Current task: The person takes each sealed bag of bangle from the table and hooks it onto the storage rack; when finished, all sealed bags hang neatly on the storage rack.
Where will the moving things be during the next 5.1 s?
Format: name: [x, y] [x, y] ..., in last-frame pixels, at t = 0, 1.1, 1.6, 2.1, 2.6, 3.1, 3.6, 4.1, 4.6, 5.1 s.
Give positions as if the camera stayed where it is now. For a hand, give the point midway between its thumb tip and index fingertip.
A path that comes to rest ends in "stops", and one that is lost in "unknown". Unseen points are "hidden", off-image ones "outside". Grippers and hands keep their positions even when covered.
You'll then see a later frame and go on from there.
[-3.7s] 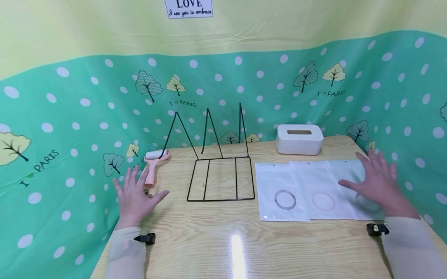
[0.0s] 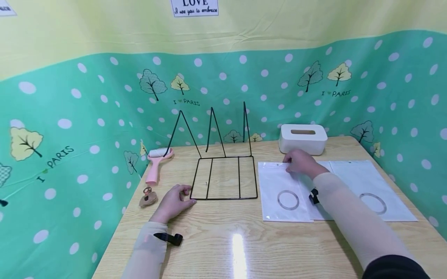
zip bag with dark brown bangle: [284, 191] [282, 182] [285, 175] [287, 172] [295, 168] [307, 172] [303, 171] [291, 170] [283, 173] [273, 174]
right hand: [284, 168] [289, 155] [298, 153] [304, 154] [309, 152] [315, 154] [316, 151] [309, 150] [299, 151] [289, 151]

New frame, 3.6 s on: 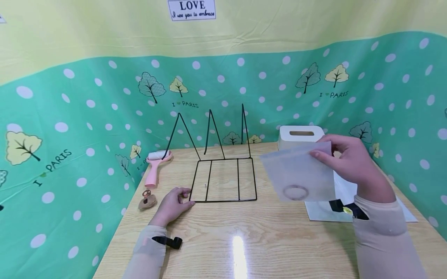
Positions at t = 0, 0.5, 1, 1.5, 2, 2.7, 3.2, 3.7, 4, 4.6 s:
zip bag with dark brown bangle: [301, 173] [289, 172] [281, 175] [272, 175] [260, 175] [243, 181] [233, 183] [228, 184] [223, 184] [208, 182]
left hand: [189, 197] [189, 198] [189, 198] [189, 198] [190, 196] [208, 203] [212, 207] [207, 205] [201, 203] [188, 200]
right hand: [314, 152] [307, 152] [297, 152] [287, 153] [273, 154] [258, 161] [249, 166] [244, 169] [240, 171] [229, 172]

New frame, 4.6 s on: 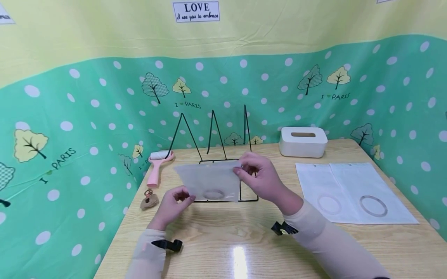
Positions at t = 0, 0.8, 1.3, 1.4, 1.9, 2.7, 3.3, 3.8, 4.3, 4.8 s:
zip bag with dark brown bangle: [211, 181] [198, 182] [191, 182] [190, 181] [185, 180] [175, 178] [174, 176] [176, 169] [180, 161] [181, 154]
left hand: [190, 199] [179, 198] [172, 197] [172, 196] [167, 194] [158, 193] [155, 190] [158, 183] [162, 175] [165, 168]
right hand: [231, 172] [219, 173] [213, 172] [212, 172] [206, 171] [193, 168] [190, 164] [193, 156] [195, 147] [197, 140]

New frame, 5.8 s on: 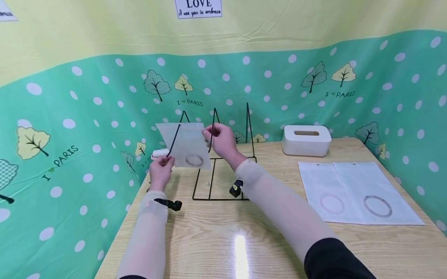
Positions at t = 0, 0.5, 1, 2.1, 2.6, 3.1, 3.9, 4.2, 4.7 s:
left hand: [168, 158] [169, 158] [169, 159] [164, 162] [174, 173] [185, 181] [191, 192] [192, 194] [194, 196]
right hand: [200, 131] [199, 132] [201, 132] [210, 140] [233, 150] [273, 141] [323, 125] [332, 125] [343, 128]

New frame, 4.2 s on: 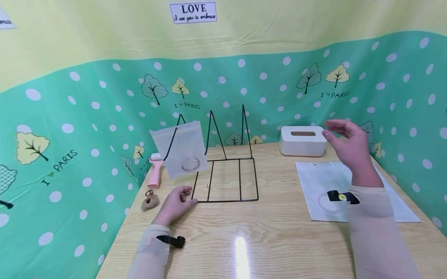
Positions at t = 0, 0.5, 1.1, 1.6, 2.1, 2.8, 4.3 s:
right hand: [326, 126] [337, 128] [336, 135] [332, 142] [323, 153] [320, 159] [318, 163]

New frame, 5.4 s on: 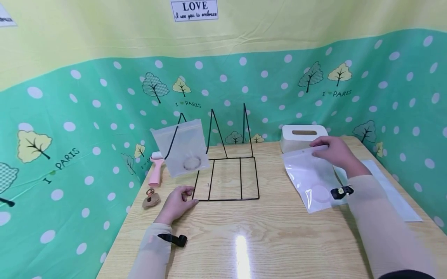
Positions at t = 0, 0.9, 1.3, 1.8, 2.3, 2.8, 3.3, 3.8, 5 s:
zip bag with pale pink bangle: [316, 178] [318, 176] [320, 175] [324, 174] [319, 164] [318, 163] [321, 165] [322, 166] [310, 166]
right hand: [311, 149] [322, 147] [327, 147] [332, 145] [335, 143] [334, 142] [335, 143] [338, 143] [329, 144]

